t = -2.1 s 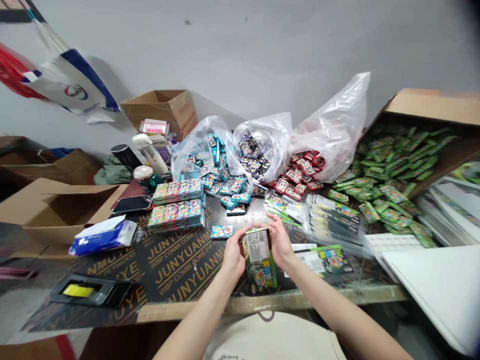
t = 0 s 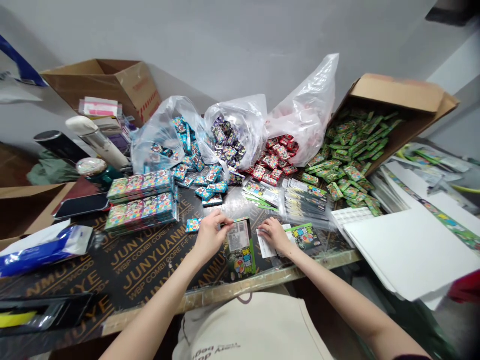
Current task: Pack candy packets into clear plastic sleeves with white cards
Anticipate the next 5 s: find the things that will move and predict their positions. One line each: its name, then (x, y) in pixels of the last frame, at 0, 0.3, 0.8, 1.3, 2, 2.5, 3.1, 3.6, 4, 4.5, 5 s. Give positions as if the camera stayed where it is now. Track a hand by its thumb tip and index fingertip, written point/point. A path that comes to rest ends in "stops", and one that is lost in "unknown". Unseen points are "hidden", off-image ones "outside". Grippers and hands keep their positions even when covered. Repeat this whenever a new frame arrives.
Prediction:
clear sleeve with printed card: (241, 249) (241, 249) (243, 252) (237, 249) (193, 263) (232, 246) (231, 250) (232, 250) (232, 253) (231, 257) (229, 258)
left hand: (232, 225)/(234, 227) (234, 225)/(233, 228) (232, 228)/(234, 230) (229, 228)/(232, 221) (229, 263)/(228, 250) (223, 225)/(223, 219) (228, 226)/(231, 217) (230, 224)/(231, 219) (231, 227)/(230, 226) (234, 231)/(233, 230) (231, 235)/(234, 234)
right hand: (259, 233)/(258, 231) (264, 230)/(262, 234) (237, 221)/(241, 221) (247, 212)/(245, 205) (270, 230)/(272, 230) (273, 233)/(270, 235) (273, 229)/(277, 233) (274, 230)/(271, 231) (275, 221)/(273, 221) (241, 225)/(242, 209) (245, 214)/(241, 206)

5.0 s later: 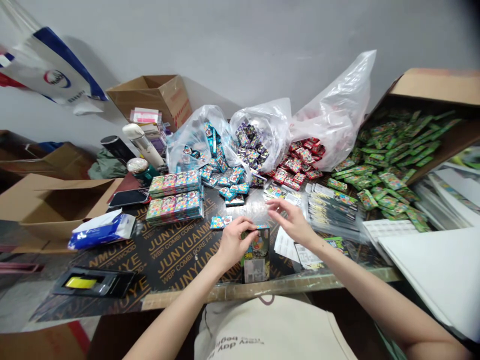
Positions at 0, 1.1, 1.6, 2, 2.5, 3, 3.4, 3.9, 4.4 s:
clear sleeve with printed card: (255, 255) (220, 213) (171, 204) stops
clear sleeve with printed card: hidden hidden hidden hidden (321, 197) (241, 254) (238, 255) (238, 250) (233, 257)
left hand: (257, 232)/(260, 232) (213, 229)/(216, 217) (209, 220)/(202, 202) (235, 215)/(239, 203) (248, 235)/(249, 224) (240, 229)/(261, 233) (250, 244)/(257, 229) (247, 232)/(250, 226) (244, 242)/(255, 235)
right hand: (272, 213)/(267, 206) (278, 208)/(278, 202) (282, 231)/(280, 225) (309, 216)/(323, 197) (315, 209)/(309, 205) (270, 254)/(254, 244) (248, 241)/(256, 233) (254, 224)/(248, 216) (248, 234)/(251, 227)

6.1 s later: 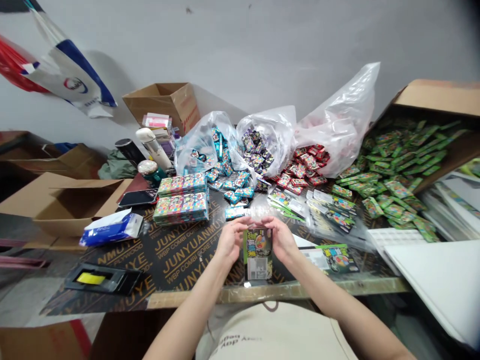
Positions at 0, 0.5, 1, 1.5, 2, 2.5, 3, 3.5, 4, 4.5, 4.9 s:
clear sleeve with printed card: (257, 254) (254, 257) (255, 257) (219, 231) (213, 248) (218, 239) (229, 234) (226, 239) (220, 239) stops
blue candy packet: (235, 213) (235, 213) (235, 213) (235, 213) (244, 222) (251, 232) (252, 229) hidden hidden hidden hidden
red candy packet: hidden hidden hidden hidden hidden hidden hidden (285, 177) (259, 214) hidden hidden
purple candy packet: hidden hidden hidden hidden hidden hidden hidden hidden (267, 181) (249, 215) (246, 218)
right hand: (266, 224)/(263, 222) (262, 227)/(259, 226) (269, 240)/(263, 236) (247, 218)/(249, 205) (244, 228)/(241, 205) (255, 244)/(247, 218) (254, 244)/(252, 217) (284, 183)/(282, 178) (265, 191)/(267, 182) (260, 216)/(257, 211) (256, 227)/(256, 208)

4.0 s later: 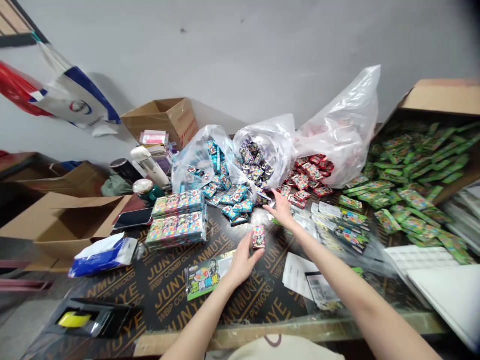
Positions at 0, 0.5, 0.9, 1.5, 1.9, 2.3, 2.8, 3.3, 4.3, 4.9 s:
clear sleeve with printed card: (211, 274) (211, 274) (211, 274) (214, 274) (223, 272) (226, 268) (222, 270) (220, 274) (220, 279) (233, 271)
red candy packet: (259, 237) hidden hidden hidden (256, 241) (256, 241) (259, 238) (260, 253) (250, 259) (262, 263)
purple candy packet: (267, 197) (247, 240) (243, 245) (257, 251) (254, 263) (250, 255) hidden hidden hidden hidden
left hand: (263, 252)/(256, 233) (243, 238)/(246, 236) (240, 248)/(239, 245) (242, 281)/(237, 249) (236, 287)/(231, 244) (236, 282)/(226, 241) (238, 285)/(233, 244) (242, 285)/(241, 243) (251, 261)/(248, 257) (240, 287)/(233, 245)
right hand: (265, 208)/(267, 197) (260, 242)/(257, 235) (254, 257)/(255, 232) (259, 268)/(257, 239) (259, 283)/(256, 244) (264, 261)/(270, 235) (262, 249)/(263, 222) (266, 268)/(262, 233) (256, 275)/(255, 238) (263, 288)/(260, 247)

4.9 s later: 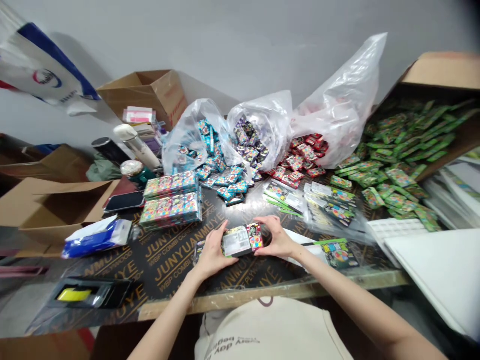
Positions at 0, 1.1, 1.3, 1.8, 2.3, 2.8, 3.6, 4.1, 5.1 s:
clear sleeve with printed card: (227, 245) (243, 234) (241, 231) (248, 229) (219, 234) (212, 242) (227, 238) (255, 259) (268, 260)
red candy packet: (255, 236) (271, 226) (272, 227) hidden hidden hidden hidden hidden hidden
green candy packet: hidden hidden hidden hidden (335, 171) (249, 226) (239, 212) hidden hidden
left hand: (234, 259)/(227, 223) (246, 247)/(235, 212) (246, 247)/(236, 212) (250, 241)/(238, 209) (229, 241)/(225, 218) (252, 226)/(254, 232) (241, 240)/(224, 213) (236, 226)/(246, 223) (257, 229)/(257, 231)
right hand: (255, 258)/(253, 222) (272, 246)/(268, 212) (274, 246)/(270, 210) (276, 222)/(272, 203) (333, 176)/(331, 173) (255, 237)/(254, 205) (252, 224)/(258, 198) (258, 217)/(262, 203) (269, 224)/(269, 225)

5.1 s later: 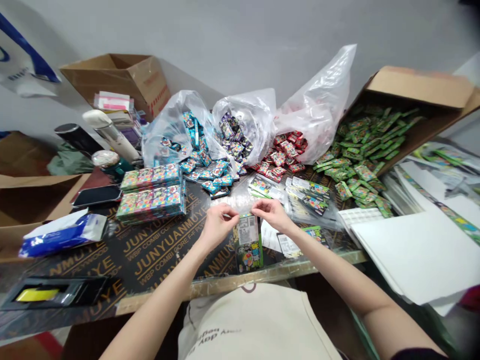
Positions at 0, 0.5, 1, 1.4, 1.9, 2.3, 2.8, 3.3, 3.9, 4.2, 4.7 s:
clear sleeve with printed card: (249, 243) (254, 243) (248, 241) (248, 241) (246, 244) (247, 242) (212, 246) (213, 240) (221, 251) (218, 253) (214, 256)
white sticker sheet: (271, 236) (274, 234) (266, 232) (267, 236) (267, 237) (267, 237) (256, 234) (255, 235) (244, 241) stops
left hand: (241, 217)/(241, 219) (247, 220)/(255, 218) (238, 219)/(244, 217) (240, 219)/(243, 219) (239, 221)/(240, 222) (240, 220)/(243, 215) (226, 264)/(236, 238) (224, 229)/(229, 217) (225, 230)/(226, 223) (219, 231)/(222, 229) (216, 235)/(214, 233)
right hand: (252, 212)/(252, 213) (285, 221)/(289, 222) (266, 220)/(268, 223) (269, 214)/(270, 218) (238, 215)/(245, 214) (247, 206)/(247, 201) (270, 225)/(270, 225) (273, 222)/(271, 221) (237, 224)/(236, 213) (236, 221)/(234, 211) (211, 229)/(220, 227)

